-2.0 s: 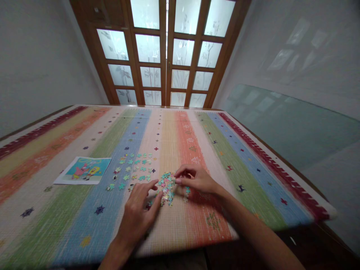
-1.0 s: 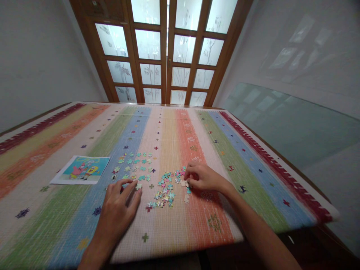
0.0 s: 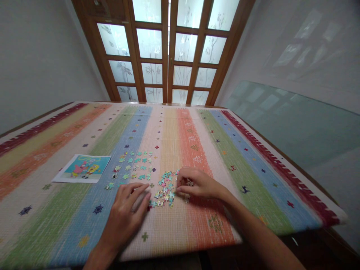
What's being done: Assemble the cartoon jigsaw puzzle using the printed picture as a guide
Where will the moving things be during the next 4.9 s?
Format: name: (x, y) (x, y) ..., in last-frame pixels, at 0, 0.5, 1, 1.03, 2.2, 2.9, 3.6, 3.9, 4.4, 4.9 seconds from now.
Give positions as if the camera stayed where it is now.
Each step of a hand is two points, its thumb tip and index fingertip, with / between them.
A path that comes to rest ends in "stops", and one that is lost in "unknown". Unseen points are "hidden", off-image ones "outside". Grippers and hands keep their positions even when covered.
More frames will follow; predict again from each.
light teal puzzle piece: hidden (160, 195) (147, 183) (147, 183) (148, 186) stops
turquoise puzzle piece: hidden hidden hidden hidden (186, 199) (168, 201) (102, 198) stops
left hand: (147, 196)/(150, 186) (159, 197)/(163, 198) (143, 188)/(146, 188) (143, 189)/(146, 188) (142, 191)/(146, 191) (162, 205)/(169, 205) (90, 212)/(100, 205) (95, 208)/(103, 202) (115, 214)/(123, 208) (146, 214)/(157, 212)
right hand: (177, 190)/(180, 190) (177, 188)/(176, 190) (194, 182)/(187, 184) (194, 183)/(186, 184) (186, 202)/(187, 202) (172, 205)/(170, 206) (178, 177)/(178, 179) (183, 165)/(183, 168) (171, 195)/(172, 172) (153, 206)/(158, 174)

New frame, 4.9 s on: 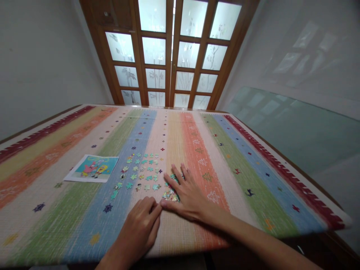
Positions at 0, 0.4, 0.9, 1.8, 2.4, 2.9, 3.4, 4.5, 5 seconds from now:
pile of colorful puzzle pieces: (174, 187) (177, 187) (178, 187) (210, 164) (218, 163) (220, 164) (221, 163) (221, 161) (219, 159)
right hand: (161, 207)/(164, 175) (169, 195)/(165, 181) (170, 206)/(165, 186) (204, 170)/(199, 161) (217, 159)/(213, 151) (177, 214)/(165, 196) (210, 178)/(206, 166) (210, 176)/(209, 164) (208, 168)/(207, 158)

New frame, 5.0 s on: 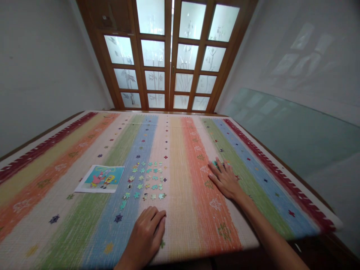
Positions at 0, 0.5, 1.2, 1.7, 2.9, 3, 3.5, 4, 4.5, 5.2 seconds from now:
left hand: (160, 219)/(167, 216) (161, 217)/(167, 215) (165, 215)/(164, 226) (166, 213)/(164, 225) (169, 214)/(164, 226) (168, 213)/(164, 226) (153, 185)/(147, 192) (149, 178)/(145, 180) stops
right hand: (209, 175)/(208, 164) (213, 172)/(209, 164) (216, 169)/(215, 161) (216, 170)/(215, 161) (218, 169)/(213, 162) (218, 168)/(214, 161) (197, 167)/(192, 161) (197, 164)/(193, 164) (196, 165)/(192, 167) (189, 171)/(187, 172)

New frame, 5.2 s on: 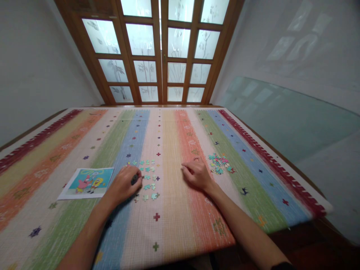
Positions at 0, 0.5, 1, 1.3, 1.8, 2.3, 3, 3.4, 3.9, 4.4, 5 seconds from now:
teal and white puzzle piece: (138, 175) (161, 180) (165, 185) (164, 186) (179, 173) (184, 173) (184, 173) (183, 174) (182, 173) (182, 174) (173, 178)
dark patterned puzzle piece: hidden hidden hidden hidden (121, 181) (121, 181) hidden hidden (121, 186) (121, 187) (165, 180)
left hand: (140, 178)/(139, 180) (157, 182)/(160, 182) (160, 185)/(161, 185) (160, 182)/(160, 183) (108, 160)/(109, 160) (117, 166)/(118, 167) (118, 188)/(124, 186) (118, 189)/(123, 187) (118, 190)/(122, 188) (118, 191)/(118, 191) (164, 183)/(160, 184)
right hand: (184, 167)/(181, 169) (169, 185)/(165, 180) (165, 187)/(162, 186) (166, 188)/(161, 184) (182, 176)/(177, 174) (186, 173)/(183, 172) (186, 174)/(183, 173) (184, 175)/(182, 174) (184, 175)/(182, 174) (186, 174)/(181, 172) (173, 183)/(170, 179)

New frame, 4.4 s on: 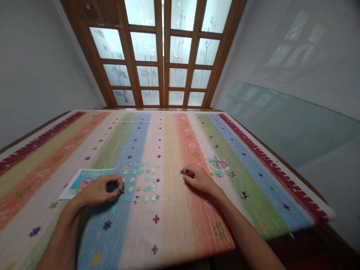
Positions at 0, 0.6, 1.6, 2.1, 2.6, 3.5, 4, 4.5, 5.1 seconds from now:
teal and white puzzle piece: (182, 176) (174, 180) (182, 177) (182, 176) (181, 178) (181, 177) (181, 177) (181, 176) (182, 179)
dark patterned puzzle piece: (122, 187) (165, 182) (179, 177) stops
left hand: (118, 191)/(119, 192) (165, 184)/(160, 185) (181, 190)/(185, 180) (181, 191)/(184, 182) (184, 189)/(183, 179) (180, 190)/(183, 179) (179, 190)/(183, 180) (178, 189)/(183, 180) (176, 190)/(182, 180)
right hand: (186, 176)/(181, 175) (173, 185)/(170, 181) (182, 176)/(181, 177) (183, 176)/(182, 177) (184, 177)/(182, 178) (183, 177)/(181, 178) (184, 177)/(181, 178) (183, 178)/(181, 179) (184, 180)/(181, 179)

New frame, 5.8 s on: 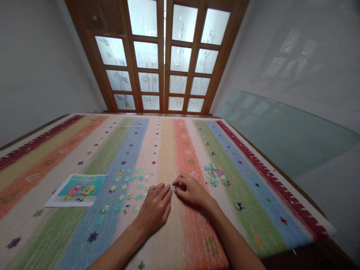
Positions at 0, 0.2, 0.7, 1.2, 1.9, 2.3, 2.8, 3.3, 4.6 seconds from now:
left hand: (167, 200)/(176, 190) (167, 200)/(176, 190) (168, 200)/(176, 190) (168, 200)/(176, 192) (145, 206)/(153, 197) (125, 214)/(128, 205) (147, 198)/(152, 200) (175, 184)/(172, 182) (171, 200)/(179, 194)

